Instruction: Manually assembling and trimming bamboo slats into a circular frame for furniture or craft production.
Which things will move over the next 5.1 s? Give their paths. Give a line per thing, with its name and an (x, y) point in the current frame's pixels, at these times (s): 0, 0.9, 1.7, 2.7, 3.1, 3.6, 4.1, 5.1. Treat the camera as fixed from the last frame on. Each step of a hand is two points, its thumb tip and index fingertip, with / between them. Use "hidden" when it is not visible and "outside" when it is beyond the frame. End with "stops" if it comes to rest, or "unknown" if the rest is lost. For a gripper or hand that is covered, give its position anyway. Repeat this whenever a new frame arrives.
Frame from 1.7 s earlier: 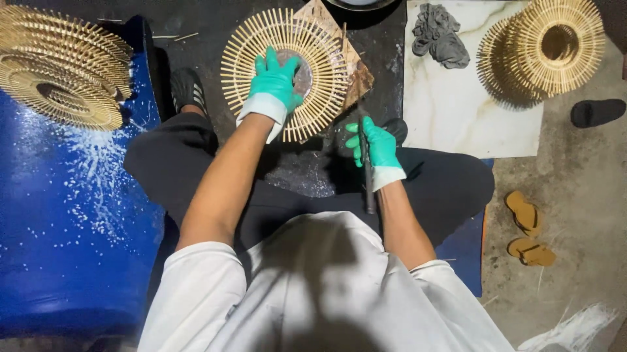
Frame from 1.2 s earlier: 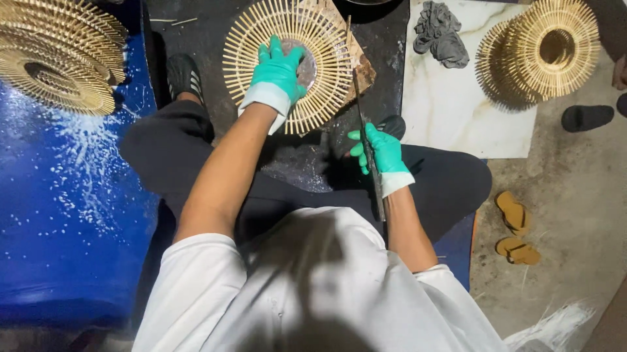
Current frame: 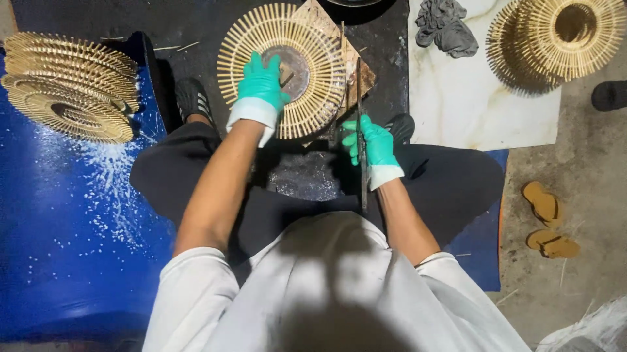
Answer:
round bamboo slat frame: (282, 70) (282, 61) (290, 52) (391, 64) (485, 138) stops
round bamboo slat frame: (72, 113) (72, 113) (72, 113) (72, 113) (72, 113) (72, 113) (89, 51) (113, 79)
long metal knife: (361, 137) (362, 138) (456, 79) (448, 24) (376, 8) (485, 108) (465, 147) (457, 156)
round metal turntable mold: (283, 74) (290, 68) (366, 85) stops
left hand: (287, 100)/(275, 56) (297, 95)/(269, 58) (248, 81)/(230, 66) (362, 79)/(362, 63) (378, 99)/(379, 84) (283, 34)/(273, 12) (168, 63)/(103, 68) (189, 77)/(129, 71)
right hand: (362, 117)/(344, 130) (365, 115)/(347, 127) (426, 99)/(403, 100) (440, 42)/(420, 48) (372, 17)/(362, 28) (506, 66)/(488, 60) (472, 121)/(460, 119) (457, 132)/(449, 132)

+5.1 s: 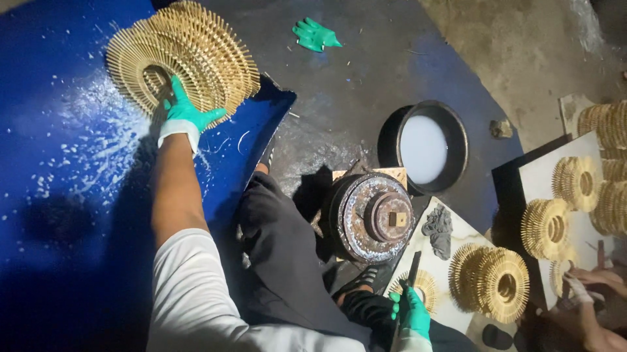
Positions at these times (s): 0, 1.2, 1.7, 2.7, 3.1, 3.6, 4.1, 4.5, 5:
round bamboo slat frame: (157, 78) outside outside (469, 288) (501, 338) (473, 291) outside (465, 285) (501, 331)
long metal knife: (406, 298) (445, 314) (446, 323) outside outside outside outside outside outside
left hand: (223, 115)/(170, 76) (332, 266)/(346, 247) (382, 342)/outside (382, 248)/(383, 228) (399, 292)/(410, 271) (383, 257)/(381, 237) (416, 315)/(425, 286) (374, 258)/(374, 235) (396, 293)/(404, 271)
right hand: (413, 278)/(405, 274) (434, 318)/(426, 292) (450, 314)/(447, 304) outside/(444, 346) outside outside/(452, 350) outside outside/(447, 345) outside

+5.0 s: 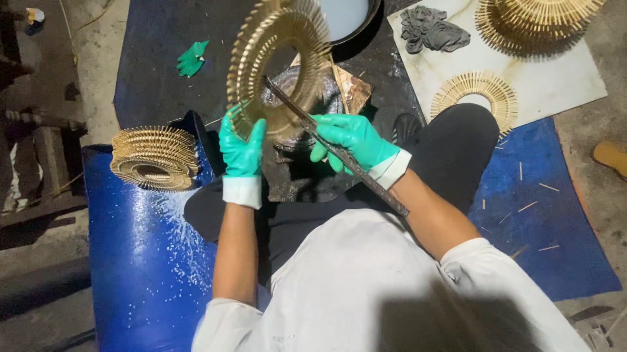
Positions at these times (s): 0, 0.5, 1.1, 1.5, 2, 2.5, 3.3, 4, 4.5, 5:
round bamboo slat frame: (279, 68) (276, 69) (275, 74) (278, 76) (288, 76) (282, 72) (279, 75) (270, 80) (280, 79) (276, 83)
long metal knife: (336, 147) (352, 160) (335, 158) (351, 165) (340, 153) (352, 169) (338, 156) (337, 147) (338, 152) (342, 163)
left hand: (260, 120)/(240, 104) (249, 116)/(236, 107) (249, 119)/(235, 110) (249, 119)/(237, 109) (262, 122)/(245, 107) (254, 120)/(242, 112) (253, 123)/(240, 112) (250, 124)/(234, 117) (251, 125)/(240, 115) (253, 127)/(240, 118)
right hand: (323, 127)/(310, 122) (326, 124)/(315, 115) (317, 136)/(306, 133) (325, 131)/(314, 120) (324, 134)/(308, 125) (325, 128)/(314, 118) (320, 130)/(308, 127) (319, 126)/(308, 116) (323, 137)/(309, 129) (320, 148)/(307, 141)

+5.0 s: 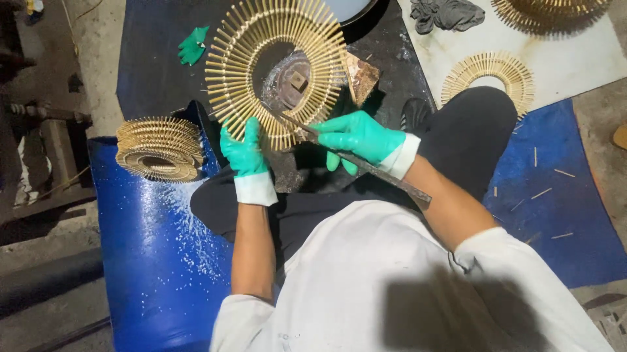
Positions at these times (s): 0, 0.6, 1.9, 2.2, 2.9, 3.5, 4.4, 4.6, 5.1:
round bamboo slat frame: (276, 72) (285, 66) (277, 87) (312, 129) (309, 130) (303, 136) (309, 132) stops
long metal knife: (347, 154) (341, 151) (379, 100) (373, 124) (366, 115) (360, 117) (372, 153) (360, 157) (381, 176)
round metal turntable mold: (296, 82) (296, 82) (296, 82) (296, 82) (296, 82) (253, 73) (292, 84) (296, 84) (293, 74)
left hand: (254, 119)/(240, 110) (261, 122)/(243, 109) (255, 127)/(247, 116) (310, 177)/(310, 159) (288, 154)/(262, 141) (324, 148)/(318, 117) (322, 149)/(315, 115) (325, 151)/(308, 115) (324, 147)/(308, 117)
right hand: (323, 140)/(310, 133) (322, 132)/(306, 126) (369, 79)/(350, 83) (354, 118)/(357, 120) (349, 116)/(355, 119) (345, 124)/(350, 127) (376, 144)/(373, 133) (364, 148)/(357, 142) (386, 159)/(378, 154)

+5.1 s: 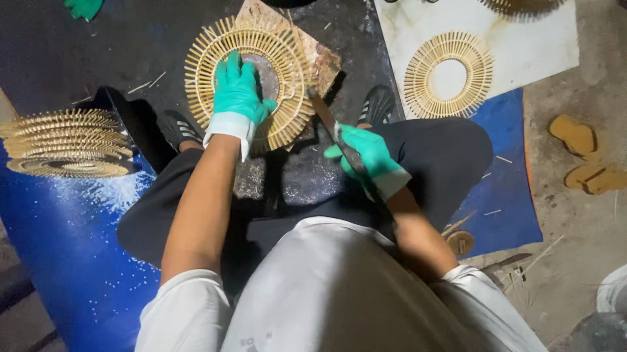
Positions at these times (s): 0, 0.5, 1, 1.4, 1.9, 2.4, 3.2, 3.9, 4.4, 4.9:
round bamboo slat frame: (250, 84) (254, 90) (258, 86) (259, 92) (257, 90) (258, 98) (255, 97) (254, 94) (251, 97) (256, 97)
long metal knife: (346, 149) (345, 144) (348, 143) (338, 140) (346, 142) (323, 129) (339, 130) (334, 122) (331, 126) (341, 139)
round metal turntable mold: (252, 82) (256, 88) (259, 87) (259, 94) (259, 91) (257, 98) (253, 98) (250, 94) (248, 96) (254, 97)
left hand: (275, 106)/(250, 63) (271, 109)/(255, 71) (277, 118)/(238, 74) (283, 114)/(250, 78) (278, 116)/(254, 75) (280, 116)/(246, 80) (270, 127)/(256, 79) (276, 117)/(245, 78) (268, 121)/(250, 76) (270, 114)/(249, 73)
right hand: (353, 130)/(342, 121) (349, 131)/(336, 128) (348, 131)/(337, 126) (338, 126)/(329, 118) (351, 129)/(341, 124) (321, 119)/(312, 115) (341, 127)/(333, 117) (330, 114)/(321, 114) (333, 120)/(325, 116) (340, 129)/(331, 121)

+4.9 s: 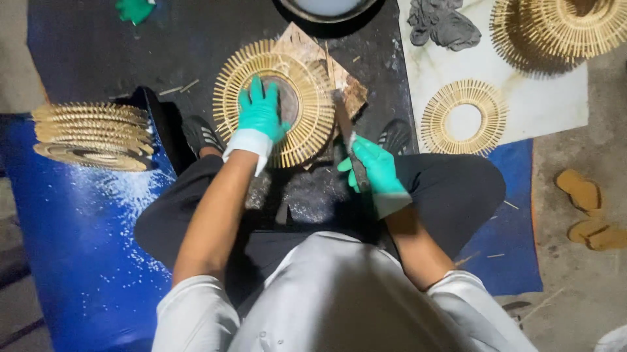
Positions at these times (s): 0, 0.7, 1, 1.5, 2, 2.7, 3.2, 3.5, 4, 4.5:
round bamboo slat frame: (274, 104) (274, 97) (277, 91) (278, 97) (277, 97) (278, 102) (283, 106) (287, 107) (289, 109) (284, 102)
long metal knife: (354, 152) (356, 142) (356, 150) (350, 148) (352, 157) (354, 155) (368, 147) (372, 107) (366, 120) hidden
round metal turntable mold: (274, 103) (277, 97) (281, 90) (280, 95) (282, 96) (282, 101) (284, 108) stops
left hand: (286, 121)/(270, 80) (288, 123)/(276, 84) (289, 121)/(282, 85) (288, 123)/(283, 85) (290, 124)/(286, 92) (294, 128)/(268, 84) (287, 137)/(278, 94) (256, 126)/(250, 115) (247, 118)/(246, 107) (282, 114)/(260, 88)
right hand: (354, 142)/(345, 134) (359, 132)/(349, 128) (356, 132)/(344, 133) (353, 145)/(343, 143) (354, 149)/(343, 144) (356, 145)/(349, 139) (367, 134)/(362, 127) (366, 91)/(376, 68) (356, 66)/(359, 58) (282, 80)/(301, 81)

